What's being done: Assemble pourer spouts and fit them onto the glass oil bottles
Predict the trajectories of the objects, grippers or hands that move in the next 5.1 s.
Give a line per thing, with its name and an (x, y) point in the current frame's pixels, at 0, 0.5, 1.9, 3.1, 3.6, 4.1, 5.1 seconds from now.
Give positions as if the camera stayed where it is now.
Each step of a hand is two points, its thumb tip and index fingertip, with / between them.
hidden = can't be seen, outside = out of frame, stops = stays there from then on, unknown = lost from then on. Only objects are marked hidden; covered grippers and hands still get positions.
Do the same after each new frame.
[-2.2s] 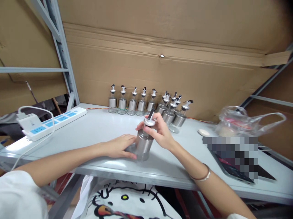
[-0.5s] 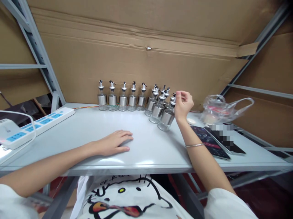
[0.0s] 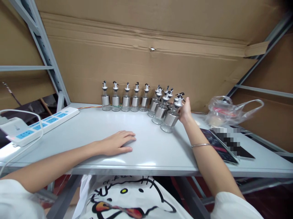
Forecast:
left hand: (132, 150)/(136, 141) (132, 149)/(136, 140) (164, 118)/(149, 109) unknown

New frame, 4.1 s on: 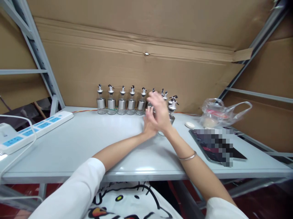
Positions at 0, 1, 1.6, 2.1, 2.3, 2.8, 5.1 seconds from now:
glass oil bottle with steel sleeve: (101, 103) (101, 103) (101, 104) (107, 116) (114, 122) (125, 141) (109, 114)
silver pourer spout: (100, 89) (100, 89) (100, 89) (106, 99) (115, 104) (129, 119) (141, 112)
left hand: (162, 118)/(150, 105) (110, 110)/(93, 98) (108, 108)/(94, 99) (115, 124)/(112, 117) (119, 134)/(119, 124) (127, 164)/(135, 136) (110, 125)/(107, 116)
right hand: (147, 113)/(145, 98) (126, 168)/(118, 138) unknown

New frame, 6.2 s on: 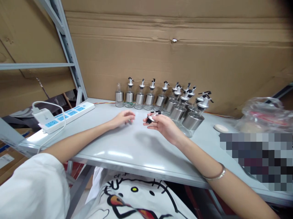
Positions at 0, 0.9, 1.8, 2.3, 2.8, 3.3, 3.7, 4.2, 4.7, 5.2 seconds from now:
silver pourer spout: (152, 117) (141, 131) (145, 136) (145, 135) (142, 128) (140, 126) (141, 127) (142, 125) (140, 123) (142, 125)
black spout lever: hidden (143, 125) (145, 126) (146, 126) (147, 120) (155, 122) (152, 118) stops
small black spout cap: hidden hidden hidden hidden hidden (142, 120) (144, 123) (145, 122) (145, 121) (150, 122)
black rubber stopper: (149, 120) hidden hidden hidden hidden hidden (136, 129) (137, 126) stops
left hand: (134, 117)/(134, 117) (146, 144)/(141, 144) (152, 147)/(148, 146) (152, 147)/(148, 142) (146, 136)/(143, 127) (145, 134)/(141, 124) (142, 135)/(142, 126) (141, 132)/(142, 124) (138, 127)/(140, 121) (143, 127)/(141, 123)
right hand: (151, 116)/(149, 116) (143, 130)/(141, 125) (143, 130)/(145, 132) (147, 123)/(146, 127) (153, 125)/(147, 120) (158, 121)/(154, 121) (156, 123)/(152, 122) (152, 120)/(150, 121) (147, 122)/(144, 123) (146, 122)/(151, 130)

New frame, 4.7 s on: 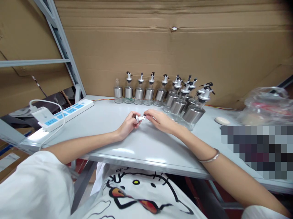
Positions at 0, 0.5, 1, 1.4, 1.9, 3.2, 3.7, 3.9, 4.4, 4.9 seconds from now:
small black spout cap: (145, 116) (150, 117) (155, 117) (155, 120) (154, 123) hidden hidden hidden hidden hidden
black rubber stopper: (135, 118) (136, 120) hidden hidden hidden (135, 124) (139, 118) (139, 119) (139, 120) (137, 115)
left hand: (138, 123)/(139, 116) (143, 123)/(141, 118) (141, 118)/(139, 116) (145, 122)/(137, 114) (144, 122)/(140, 115) (146, 127)/(141, 116) (140, 122)/(144, 118) (139, 122)/(142, 118) (139, 120)/(140, 118) (134, 115)/(133, 116)
right hand: (147, 117)/(144, 118) (146, 117)/(151, 125) (156, 117)/(154, 117) (157, 120)/(154, 122) (156, 123)/(155, 123) (143, 125)/(145, 126) (144, 120)/(147, 126) (145, 118)/(148, 127) (144, 119)/(148, 127) (142, 116)/(149, 126)

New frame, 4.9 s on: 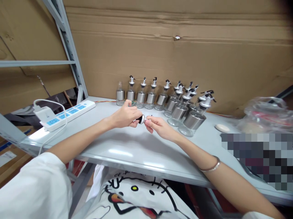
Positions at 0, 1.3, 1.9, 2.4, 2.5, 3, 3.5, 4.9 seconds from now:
silver pourer spout: (143, 119) (150, 116) (140, 125) (130, 125) stops
black rubber stopper: (139, 119) (131, 114) stops
left hand: (136, 118)/(135, 119) (129, 113)/(130, 108) (139, 126)/(141, 121) (129, 122)/(129, 124) (129, 123)/(128, 124) (131, 118)/(132, 119) (133, 120)/(132, 122) (135, 87)/(139, 81)
right hand: (145, 120)/(150, 130) (151, 117)/(148, 115) (146, 124)/(145, 123) (151, 119)/(148, 120) (151, 118)/(149, 120) (160, 116)/(155, 118) (160, 126)/(156, 128) (156, 120)/(155, 122)

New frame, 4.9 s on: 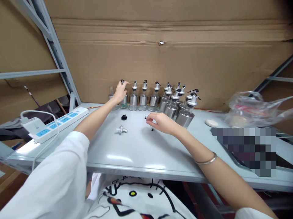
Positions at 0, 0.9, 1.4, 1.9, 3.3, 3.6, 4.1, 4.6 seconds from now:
glass oil bottle with steel sleeve: (124, 99) (144, 144) (140, 143) (139, 147) (127, 99) (124, 102) (123, 102) (120, 102)
silver pourer spout with black lever: (123, 83) (149, 118) (147, 119) (144, 120) (161, 101) (158, 103) (153, 105) (140, 119)
left hand: (127, 90)/(130, 85) (158, 132)/(145, 113) (149, 125)/(146, 113) (151, 132)/(158, 126) (130, 87)/(129, 82) (126, 92)/(125, 88) (126, 92)/(125, 84) (143, 135)/(141, 117)
right hand: (148, 122)/(148, 124) (154, 123)/(144, 110) (153, 127)/(140, 115) (151, 127)/(139, 119) (168, 99)/(159, 101) (161, 102)/(156, 102) (156, 106)/(150, 106) (142, 116)/(143, 122)

